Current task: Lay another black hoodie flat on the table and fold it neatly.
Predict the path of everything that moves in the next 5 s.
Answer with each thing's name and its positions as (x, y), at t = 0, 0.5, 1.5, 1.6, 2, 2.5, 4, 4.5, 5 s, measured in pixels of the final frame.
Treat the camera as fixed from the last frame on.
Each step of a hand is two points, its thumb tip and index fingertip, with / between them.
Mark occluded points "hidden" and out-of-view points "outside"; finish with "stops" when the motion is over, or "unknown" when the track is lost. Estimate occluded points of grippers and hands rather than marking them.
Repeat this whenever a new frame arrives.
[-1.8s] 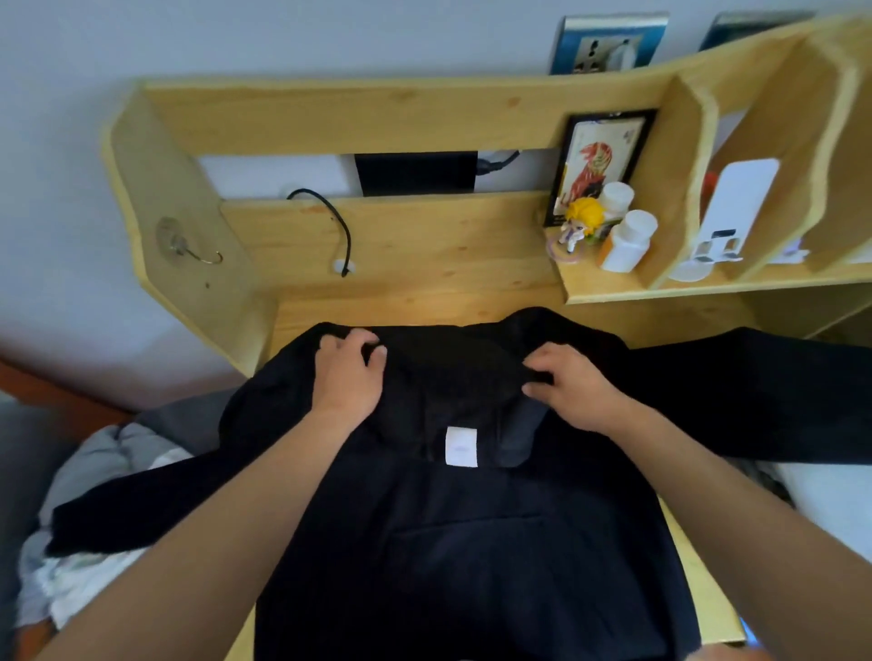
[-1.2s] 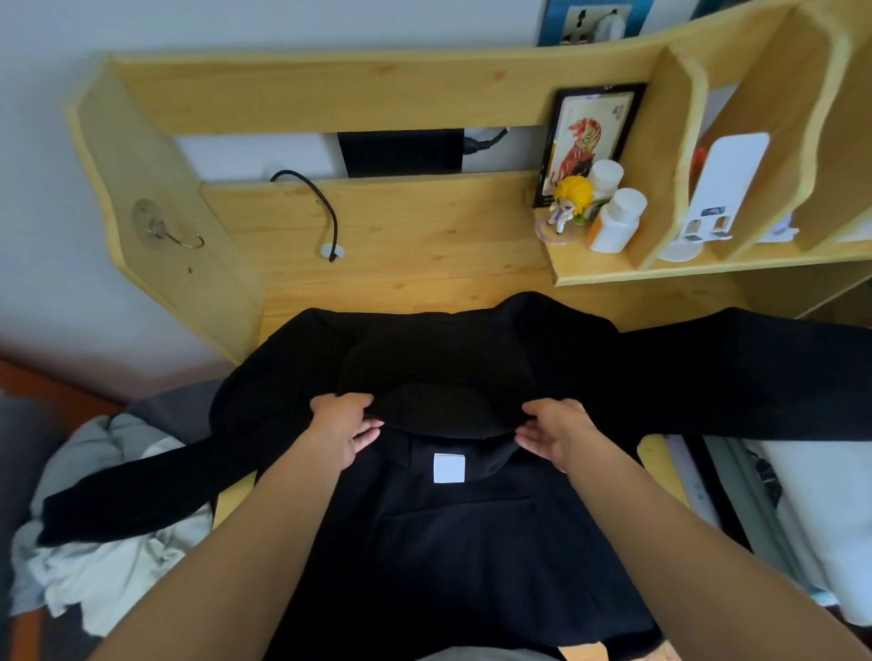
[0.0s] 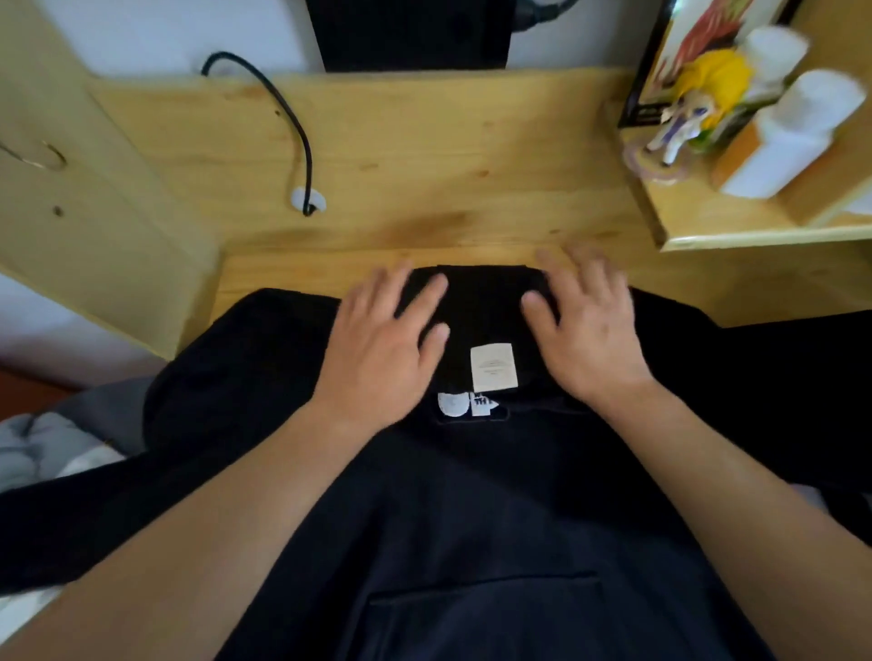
black hoodie: (470, 518) (468, 510) (477, 543) (474, 548) (464, 534) (479, 517) (475, 521) (433, 519) (352, 553)
left hand: (437, 326)/(434, 282) (409, 334)/(376, 263) (308, 455)/(336, 432) (326, 411)/(337, 409) (346, 367)/(343, 343) (411, 354)/(397, 306) (289, 349)/(273, 303) (96, 526)/(96, 496) outside/(1, 522)
right hand: (530, 299)/(545, 257) (533, 343)/(548, 296) (654, 448)/(638, 427) (633, 407)/(640, 416) (580, 384)/(584, 366) (548, 334)/(565, 293) (354, 401)/(371, 342) (332, 355)/(335, 322) (193, 489)/(232, 423)

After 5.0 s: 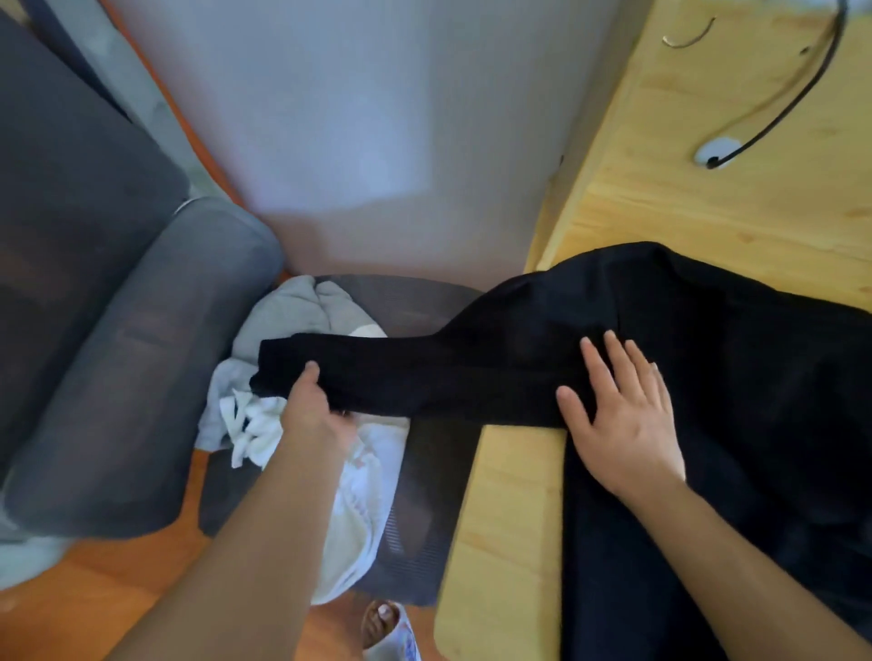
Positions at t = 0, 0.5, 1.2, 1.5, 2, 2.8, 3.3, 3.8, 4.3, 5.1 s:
black hoodie: (763, 504) (763, 530) (779, 545) outside outside (835, 545) (816, 526) (766, 488) (848, 544) (815, 539)
left hand: (321, 352)/(335, 357) (253, 401)/(228, 379) (180, 370)/(184, 358) (168, 363)/(174, 337) (598, 360)/(495, 214) (631, 409)/(615, 342) (626, 431)/(626, 365) (636, 393)/(630, 339) (516, 631)/(468, 566) outside
right hand: (567, 387)/(588, 341) (561, 397)/(571, 348) (580, 382)/(583, 337) (611, 361)/(608, 332) (816, 613)/(819, 457) outside outside outside outside outside

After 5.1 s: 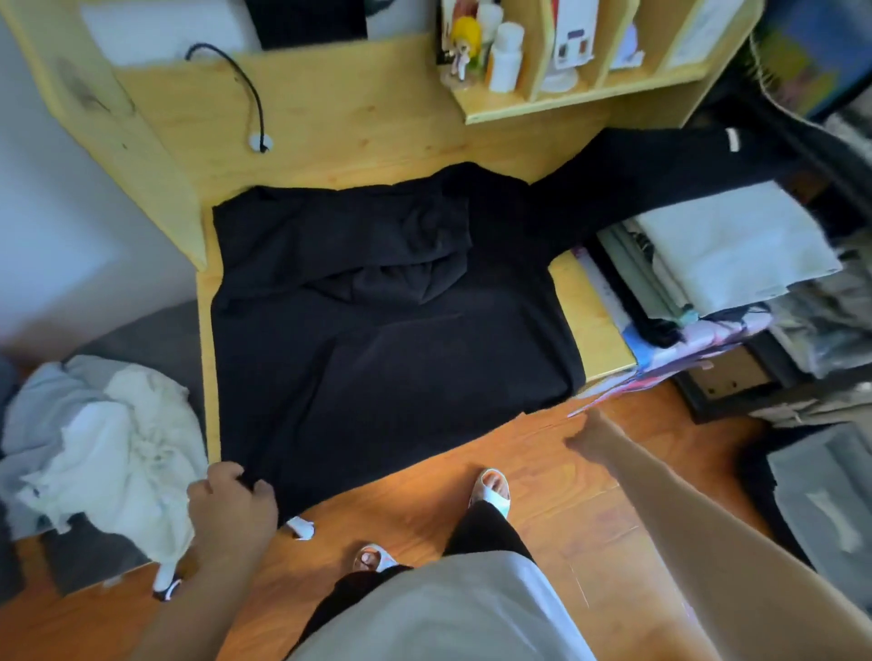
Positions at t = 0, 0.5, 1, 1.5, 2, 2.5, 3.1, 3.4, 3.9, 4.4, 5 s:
black hoodie: (388, 320) (395, 315) (417, 299) (389, 327) (390, 332) (377, 354) (387, 366) (387, 376) (382, 358) (426, 365) (411, 334)
left hand: (262, 488)/(244, 483) (449, 390)/(428, 362) (538, 238)/(524, 237) (438, 169)/(432, 179) (242, 261)/(224, 269) (391, 266)/(377, 239) (400, 272)/(388, 250) (398, 277)/(385, 254) (397, 275)/(386, 253) (386, 278)/(358, 256) (431, 249)/(429, 220)
right hand: (564, 435)/(578, 419) (734, 194)/(740, 188) (745, 103)/(747, 95) (540, 246)/(526, 201) (536, 311)/(540, 296) (523, 266)/(510, 252) (484, 194)/(485, 187) (537, 182)/(537, 196) (503, 162)/(513, 153) (463, 249)/(460, 226) (458, 218)/(468, 200)

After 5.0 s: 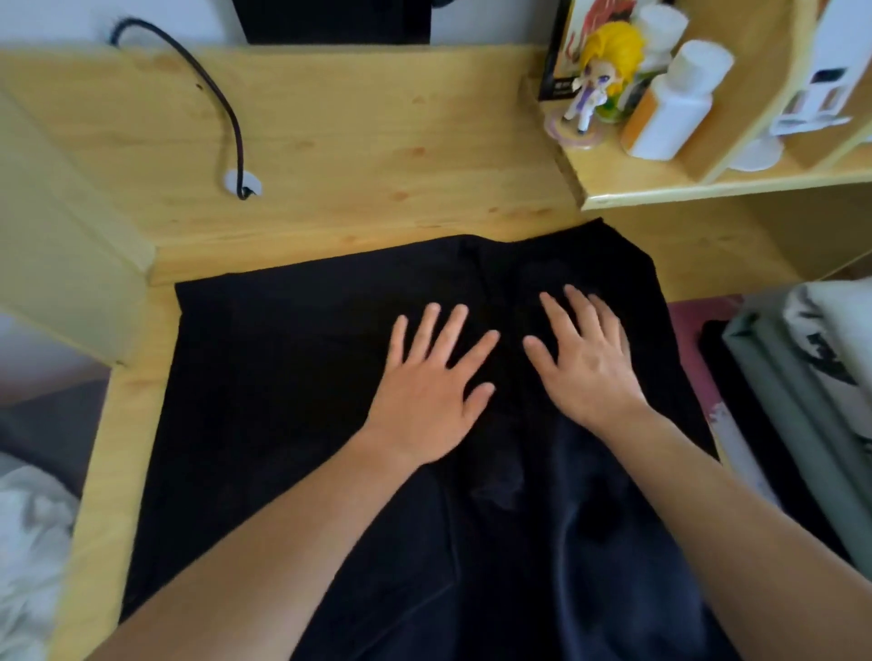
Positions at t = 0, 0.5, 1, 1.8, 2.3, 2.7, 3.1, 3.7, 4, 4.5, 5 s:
black hoodie: (429, 457) (459, 449) (466, 451) (427, 503) (423, 508) (427, 534) (426, 493) (450, 474) (465, 482) (463, 472) (458, 481)
left hand: (483, 386)/(485, 333) (341, 410)/(319, 360) outside/(226, 600) outside outside outside outside outside outside outside outside/(231, 621)
right hand: (533, 341)/(549, 307) (518, 333)/(530, 296) (589, 599)/(571, 523) outside outside outside outside outside outside outside outside

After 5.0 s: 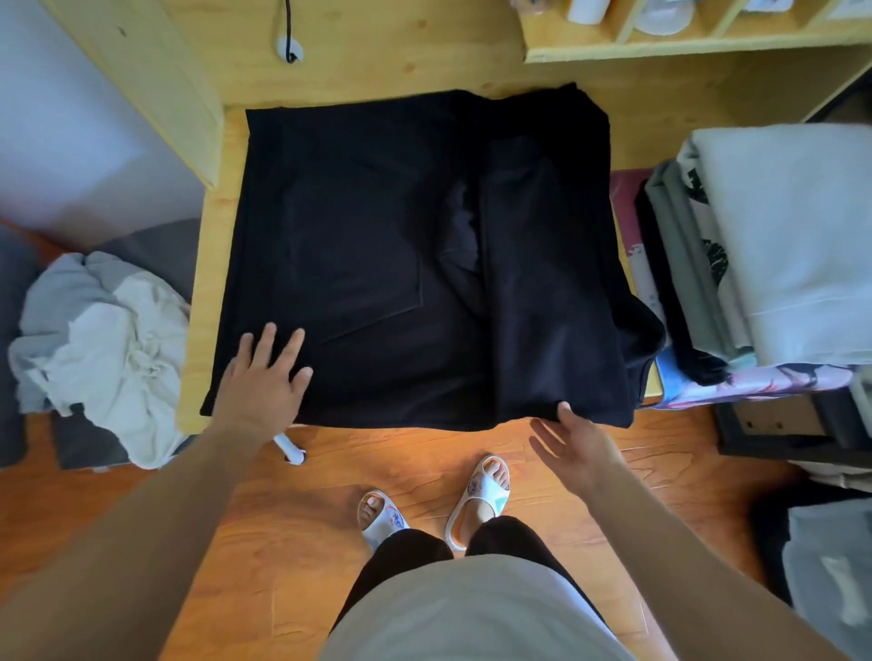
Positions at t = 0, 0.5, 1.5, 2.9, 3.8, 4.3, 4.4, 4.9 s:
black hoodie: (429, 259) (429, 265) (408, 270) (410, 259) (397, 282) (387, 281) (393, 271) (416, 267)
left hand: (302, 366)/(289, 331) (245, 293)/(224, 297) (223, 282)/(205, 285) (220, 226)/(200, 210) (237, 413)/(246, 417) (165, 333)/(189, 340) (191, 296)/(232, 303) (362, 317)/(340, 273)
right hand: (557, 401)/(553, 404) (566, 404)/(564, 400) (539, 401)/(542, 415) (417, 235)/(423, 203) (579, 408)/(577, 403) (593, 271)/(590, 278) (547, 233)/(547, 244) (490, 304)/(505, 281)

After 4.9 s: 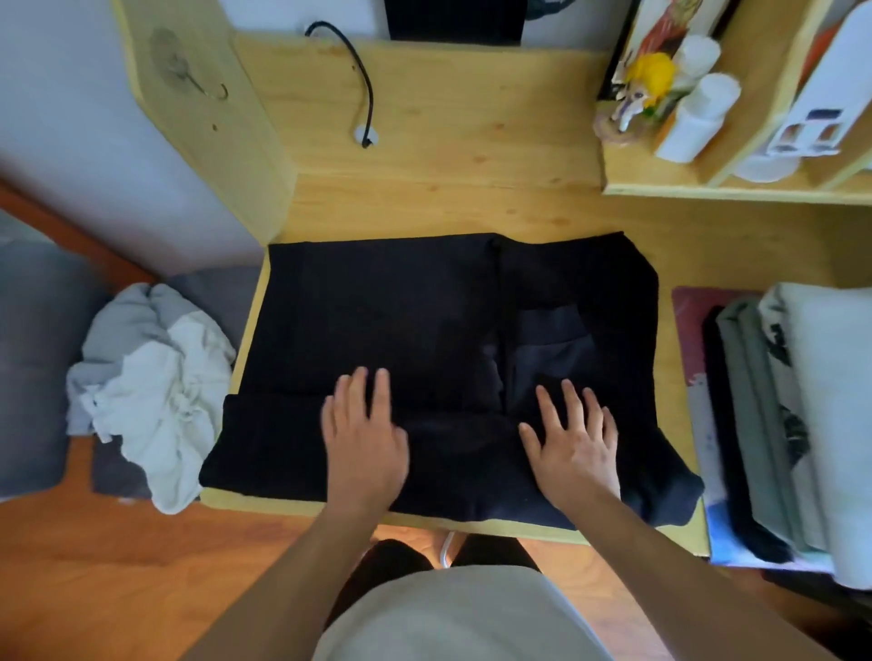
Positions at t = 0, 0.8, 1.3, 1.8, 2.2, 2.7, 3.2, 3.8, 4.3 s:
black hoodie: (456, 375) (432, 389) (436, 374) (439, 373) (445, 380) (430, 385) (460, 373) (441, 410) (443, 428)
left hand: (394, 423)/(379, 373) (265, 415)/(249, 429) (509, 465)/(523, 418) (523, 476)/(525, 425) (319, 442)/(306, 402) (364, 399)/(359, 353) (372, 275)/(374, 217) (291, 330)/(304, 319) (246, 402)/(272, 390)
right hand: (529, 425)/(548, 396) (585, 398)/(602, 434) (559, 373)/(578, 396) (586, 437)/(601, 401) (580, 437)/(599, 400) (552, 369)/(559, 337) (536, 285)/(548, 240) (611, 350)/(608, 331) (609, 454)/(580, 423)

